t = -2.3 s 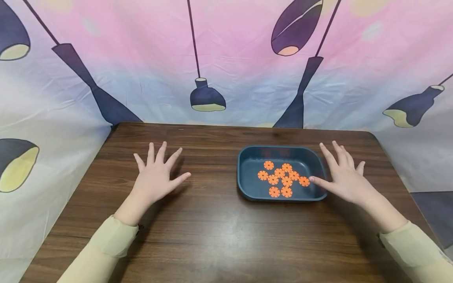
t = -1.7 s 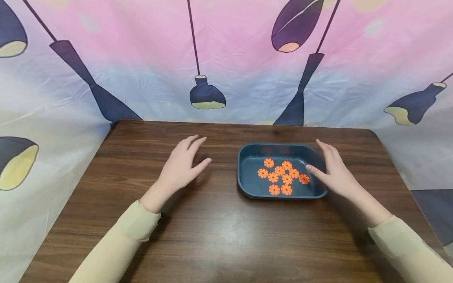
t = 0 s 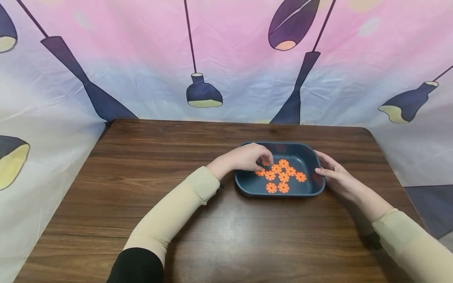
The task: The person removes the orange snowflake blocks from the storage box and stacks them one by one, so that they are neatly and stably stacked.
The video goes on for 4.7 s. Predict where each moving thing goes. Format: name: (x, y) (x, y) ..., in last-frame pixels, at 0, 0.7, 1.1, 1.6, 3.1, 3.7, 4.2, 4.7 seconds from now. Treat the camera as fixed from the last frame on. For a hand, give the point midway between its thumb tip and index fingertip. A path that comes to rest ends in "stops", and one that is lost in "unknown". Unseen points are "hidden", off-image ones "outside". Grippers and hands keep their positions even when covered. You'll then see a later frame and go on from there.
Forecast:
orange snowflake block: (260, 172) (261, 172) (260, 172) (261, 170) (218, 168) (215, 173) stops
left hand: (263, 168) (259, 172) (258, 173) (259, 168) (213, 165) (209, 170) (209, 167) (224, 156)

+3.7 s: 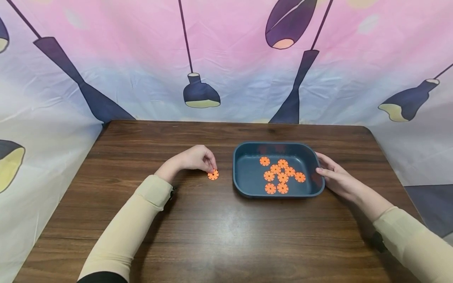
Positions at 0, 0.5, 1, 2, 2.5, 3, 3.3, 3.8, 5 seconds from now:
orange snowflake block: (270, 189) (270, 189) (270, 189) (270, 189) (270, 189) (270, 189) (271, 190) (269, 189) (247, 166)
left hand: (207, 171) (207, 168) (223, 156) (264, 172) (269, 184) (268, 189) (268, 190) (267, 190) (242, 161)

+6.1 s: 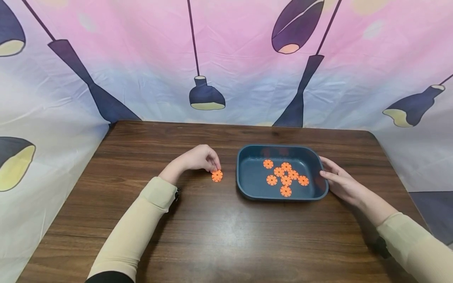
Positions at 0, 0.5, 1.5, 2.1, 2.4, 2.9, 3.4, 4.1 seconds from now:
left hand: (211, 170) (211, 171) (228, 156) (254, 156) (262, 160) (267, 165) stops

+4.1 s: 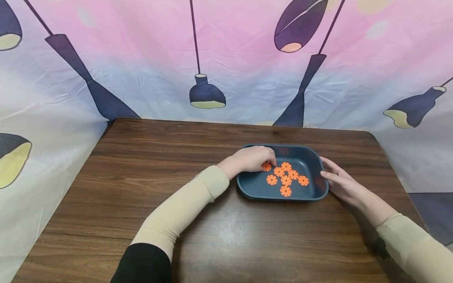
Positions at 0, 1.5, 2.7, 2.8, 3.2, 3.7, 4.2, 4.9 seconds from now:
orange snowflake block: (266, 166) (265, 167) (227, 163) (224, 164) (217, 172) (217, 174) stops
left hand: (267, 168) (263, 168) (222, 159) (219, 160) (211, 167) (210, 169) (210, 169) (213, 162)

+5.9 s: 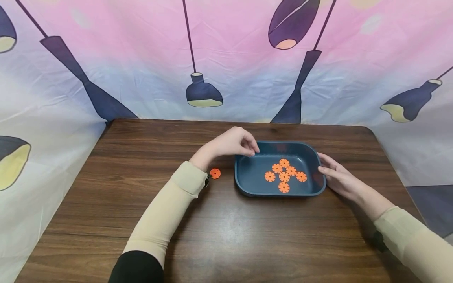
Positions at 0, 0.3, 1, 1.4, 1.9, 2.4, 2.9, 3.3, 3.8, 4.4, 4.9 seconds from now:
orange snowflake block: (270, 176) (270, 176) (270, 176) (270, 176) (269, 177) (268, 177) (265, 167) (255, 162) (236, 158) (218, 167) (215, 172)
left hand: (250, 153) (259, 159) (267, 171) (268, 177) (267, 178) (267, 176) (262, 165) (250, 158) (230, 155) (211, 163) (209, 167)

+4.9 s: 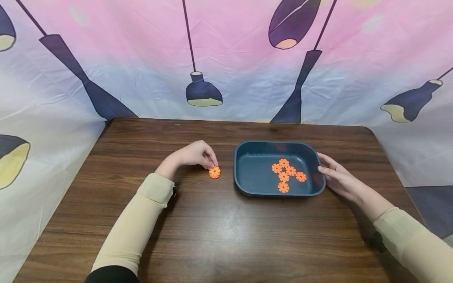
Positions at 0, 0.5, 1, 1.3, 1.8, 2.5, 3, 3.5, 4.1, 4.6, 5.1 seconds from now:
left hand: (208, 166) (208, 168) (209, 168) (209, 166) (218, 154) (246, 153) (263, 160) (275, 172) (282, 181) (282, 187) (280, 190)

